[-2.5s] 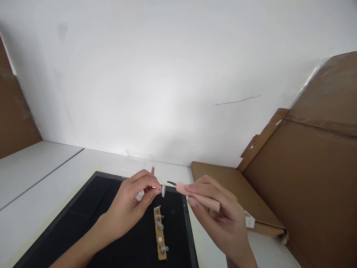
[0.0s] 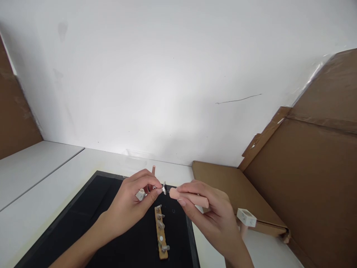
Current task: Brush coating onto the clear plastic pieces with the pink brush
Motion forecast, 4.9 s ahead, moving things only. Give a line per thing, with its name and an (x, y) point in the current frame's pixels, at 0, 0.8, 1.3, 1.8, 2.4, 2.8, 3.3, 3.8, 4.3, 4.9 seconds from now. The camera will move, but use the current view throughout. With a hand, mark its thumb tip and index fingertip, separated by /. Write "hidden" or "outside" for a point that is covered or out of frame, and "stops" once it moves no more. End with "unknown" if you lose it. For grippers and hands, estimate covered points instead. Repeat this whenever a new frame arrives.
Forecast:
clear nail tip on metal holder: (164, 189) (163, 188) (165, 189) (164, 188) (162, 185) (161, 187) (162, 185) (160, 184) (158, 183) (156, 183)
left hand: (159, 187)/(162, 191) (157, 187)/(161, 191) (157, 187)/(161, 192) (157, 186)/(161, 191) (156, 184)/(160, 188) (154, 183)/(159, 190) (156, 183)/(163, 185) (155, 183)/(161, 187) (155, 182)/(160, 186) (152, 180)/(158, 182)

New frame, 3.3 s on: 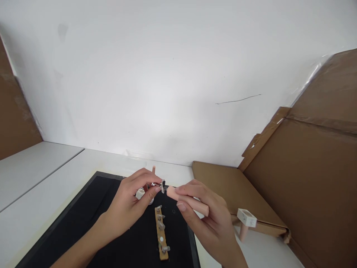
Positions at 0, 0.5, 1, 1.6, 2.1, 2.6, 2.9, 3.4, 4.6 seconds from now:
right hand: (179, 197)/(174, 195) (178, 198)/(173, 196) (179, 196)/(173, 197) (185, 197)/(182, 193) (178, 196)/(173, 193) (178, 196)/(172, 192) (177, 197)/(172, 193) (180, 196)/(173, 194) (185, 197)/(185, 195)

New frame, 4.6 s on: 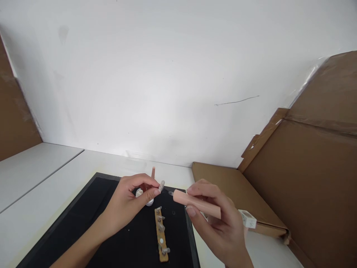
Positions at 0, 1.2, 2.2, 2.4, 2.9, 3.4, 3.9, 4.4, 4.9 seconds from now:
pink-handled coating brush: (195, 203) (192, 198) (196, 197) (193, 206) (194, 204) (195, 200) (198, 198) (199, 202) (199, 210)
clear nail tip on metal holder: (161, 186) (161, 187) (163, 192) (164, 192) (166, 199) (168, 200) stops
left hand: (158, 188)/(160, 190) (160, 190)/(163, 192) (159, 190)/(162, 198) (160, 189)/(162, 198) (161, 193)/(167, 202) (163, 194)/(169, 203) stops
right hand: (187, 199)/(187, 196) (186, 195)/(183, 195) (190, 196)/(187, 196) (187, 204)/(185, 205) (188, 200)/(184, 203) (189, 198)/(185, 200) (192, 196)/(188, 196) (192, 199)/(187, 198) (190, 205)/(187, 207)

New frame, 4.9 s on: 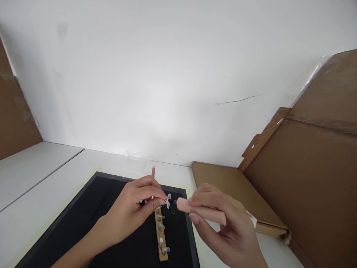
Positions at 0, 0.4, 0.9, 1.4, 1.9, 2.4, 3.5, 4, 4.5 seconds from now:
pink-handled coating brush: (200, 211) (199, 209) (196, 208) (196, 210) (194, 205) (196, 204) (198, 201) (199, 202) (195, 203)
clear nail tip on metal holder: (168, 201) (168, 201) (166, 197) (164, 195) (163, 194) stops
left hand: (162, 197)/(168, 204) (161, 195)/(167, 203) (161, 193)/(165, 201) (160, 191)/(163, 200) (160, 192)/(164, 201) (158, 191)/(163, 199) stops
right hand: (190, 206)/(188, 208) (190, 201)/(187, 203) (188, 203)/(186, 204) (187, 204)/(185, 204) (188, 202)/(185, 203) (190, 199)/(187, 200) (192, 197)/(189, 201) (192, 198)/(190, 201) (188, 196)/(186, 200)

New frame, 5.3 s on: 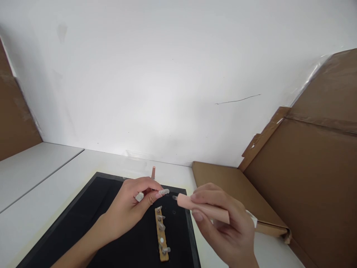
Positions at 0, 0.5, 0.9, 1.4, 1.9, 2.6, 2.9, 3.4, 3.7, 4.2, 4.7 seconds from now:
pink-handled coating brush: (201, 208) (201, 209) (200, 202) (202, 201) (201, 199) (192, 202) (195, 198) (195, 200) (191, 193) (193, 200) (193, 192)
right hand: (192, 203)/(190, 201) (191, 203)/(190, 204) (193, 197)/(191, 203) (196, 196)/(192, 199) (194, 195)/(192, 198) (186, 199)/(183, 200) (189, 193)/(187, 194) (189, 196)/(186, 195) (186, 190)/(185, 191) (186, 195)/(184, 197) (187, 188)/(185, 189)

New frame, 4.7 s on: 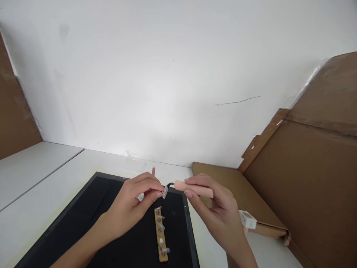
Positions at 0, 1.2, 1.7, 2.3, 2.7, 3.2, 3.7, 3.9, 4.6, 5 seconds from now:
pink-handled coating brush: (192, 188) (198, 187) (196, 191) (194, 191) (189, 194) (186, 194) (186, 198) stops
clear nail tip on metal holder: (165, 192) (157, 181) (157, 179) (159, 177) (161, 178) (161, 177) (159, 177) (159, 176) (156, 173) (155, 171)
left hand: (160, 189)/(164, 195) (153, 182)/(155, 185) (153, 180)/(155, 182) (154, 182)/(156, 184) (156, 182)/(159, 183) (156, 180)/(159, 182) (154, 180)/(157, 182) (153, 179)/(156, 182) (150, 176)/(153, 178) (147, 175)/(150, 176)
right hand: (186, 185)/(185, 185) (193, 187)/(186, 180) (191, 191)/(184, 184) (189, 193)/(182, 187) (187, 195)/(176, 187) (185, 198)/(173, 193) (185, 200)/(172, 196) (185, 199)/(171, 195) (186, 201)/(172, 196) (188, 201)/(173, 192)

